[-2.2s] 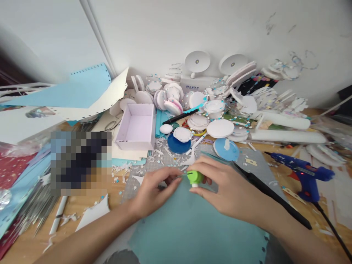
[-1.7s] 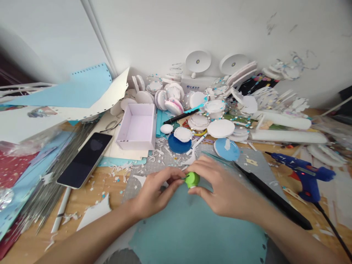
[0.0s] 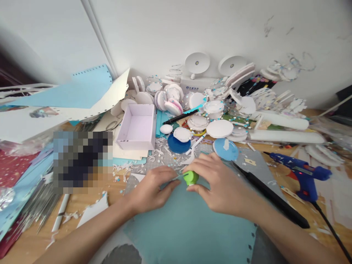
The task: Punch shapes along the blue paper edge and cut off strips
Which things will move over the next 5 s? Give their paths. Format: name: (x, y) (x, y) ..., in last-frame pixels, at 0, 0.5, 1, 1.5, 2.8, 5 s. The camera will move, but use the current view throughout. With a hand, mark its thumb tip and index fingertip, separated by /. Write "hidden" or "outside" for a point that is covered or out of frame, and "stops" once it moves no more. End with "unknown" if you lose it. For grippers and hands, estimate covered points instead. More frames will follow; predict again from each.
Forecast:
green craft punch: (190, 177) (186, 184) (190, 175) (187, 182) (189, 178) (195, 172)
left hand: (179, 181)/(182, 188) (189, 198)/(182, 186) (180, 179)/(182, 183) (187, 203)/(186, 174) (178, 195)/(186, 170) unknown
right hand: (189, 185)/(187, 178) (189, 188)/(184, 186) (188, 182)/(186, 175) (188, 187)/(183, 183) (188, 184)/(187, 180) (194, 179)/(192, 174)

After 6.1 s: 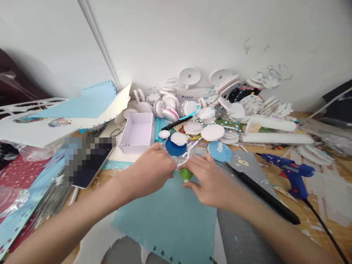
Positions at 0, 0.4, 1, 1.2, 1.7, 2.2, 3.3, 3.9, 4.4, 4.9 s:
green craft punch: (186, 175) (186, 175) (185, 177) (185, 177) (186, 178) (186, 176) (185, 175) (186, 177) (179, 176) (185, 176)
blue paper with punched edges: (171, 213) (168, 213) (166, 220) (164, 217) (162, 220) (161, 218) (153, 211) (149, 213) (141, 217) (141, 213)
left hand: (171, 174)/(165, 178) (173, 176)/(167, 176) (184, 186)/(174, 177) (167, 176)/(163, 182) (182, 194)/(173, 176) (179, 183)/(173, 176) (173, 178)/(170, 175) (179, 188)/(172, 172) (174, 186)/(168, 176) (168, 181)/(166, 178)
right hand: (184, 182)/(182, 174) (185, 181)/(184, 175) (186, 183)/(186, 181) (183, 186)/(182, 178) (186, 183)/(187, 181) (185, 181)/(186, 179) (185, 182)/(184, 177) (186, 183)/(185, 178) (180, 182)/(182, 179) (184, 184)/(186, 178)

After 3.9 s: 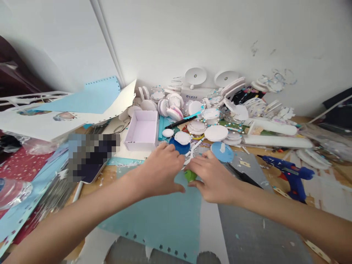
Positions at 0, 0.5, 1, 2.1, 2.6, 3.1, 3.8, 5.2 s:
green craft punch: (190, 175) (183, 174) (189, 174) (194, 175) (194, 174) (193, 154) (189, 155) (226, 177)
blue paper with punched edges: (155, 209) (146, 212) (146, 208) (143, 209) (146, 212) (143, 222) (137, 252) (173, 236)
left hand: (184, 185)/(177, 170) (178, 183)/(173, 174) (173, 178)/(171, 175) (171, 176)/(169, 178) (195, 187)/(185, 173) (178, 183)/(176, 184) (165, 215)/(165, 220) (180, 189)/(187, 192)
right hand: (190, 181)/(190, 176) (185, 180)/(187, 177) (188, 182)/(190, 177) (194, 182)/(192, 176) (197, 179)/(198, 178) (190, 158)/(188, 159) (191, 151)/(186, 156) (198, 194)/(195, 194)

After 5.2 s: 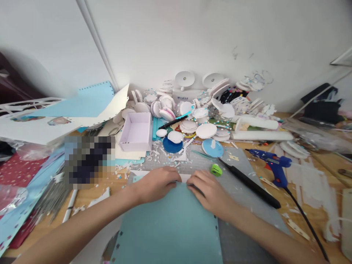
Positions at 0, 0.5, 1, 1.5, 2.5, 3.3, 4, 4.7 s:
blue paper with punched edges: (168, 227) (169, 220) (169, 215) (169, 214) (176, 224) (172, 216) (172, 216) (175, 226)
left hand: (174, 184)/(180, 186) (107, 155)/(94, 147) (107, 153)/(88, 145) (107, 154)/(90, 144) (160, 179)/(166, 181) (108, 154)/(90, 145) (108, 154)/(91, 144) (165, 181)/(170, 180)

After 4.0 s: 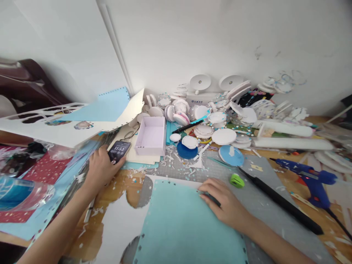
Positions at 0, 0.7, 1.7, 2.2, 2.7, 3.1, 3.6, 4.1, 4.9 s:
blue paper with punched edges: (190, 227) (193, 240) (190, 241) (191, 240) (192, 238) (194, 244) (196, 255) (183, 252) (174, 224)
left hand: (124, 157)/(109, 146) (182, 189)/(186, 188) (172, 202)/(187, 193) (166, 209)/(178, 193) (169, 212)/(177, 193) (176, 205)/(180, 194) (186, 205)/(188, 201) (182, 202)/(181, 208) (205, 253)/(212, 208)
right hand: (203, 195)/(199, 195) (204, 193)/(200, 194) (212, 211)/(199, 196) (228, 230)/(207, 205) (240, 232)/(221, 208) (232, 222)/(220, 206) (199, 205)/(200, 209) (216, 214)/(224, 221) (222, 204)/(221, 204)

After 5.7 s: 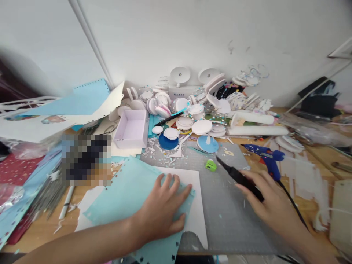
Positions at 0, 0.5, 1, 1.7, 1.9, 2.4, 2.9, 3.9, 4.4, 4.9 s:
blue paper with punched edges: (140, 205) (141, 203) (141, 203) (140, 203) (142, 205) (148, 212) (149, 212) (167, 222) (172, 226) (171, 227)
black utility knife: (245, 183) (226, 214) (223, 200) (221, 194) (217, 189) (225, 199) (210, 189) (203, 184) (211, 191) (211, 194)
left hand: (185, 216)/(192, 186) (179, 213)/(190, 186) (173, 210)/(182, 183) (174, 211)/(183, 184) unknown
right hand: (240, 185)/(237, 172) (232, 222)/(220, 205) (222, 208)/(212, 194) (219, 198)/(209, 188) (213, 194)/(203, 183) (223, 205)/(210, 192) (207, 193)/(197, 183) (202, 189)/(192, 181) (211, 196)/(200, 187) (212, 199)/(199, 187)

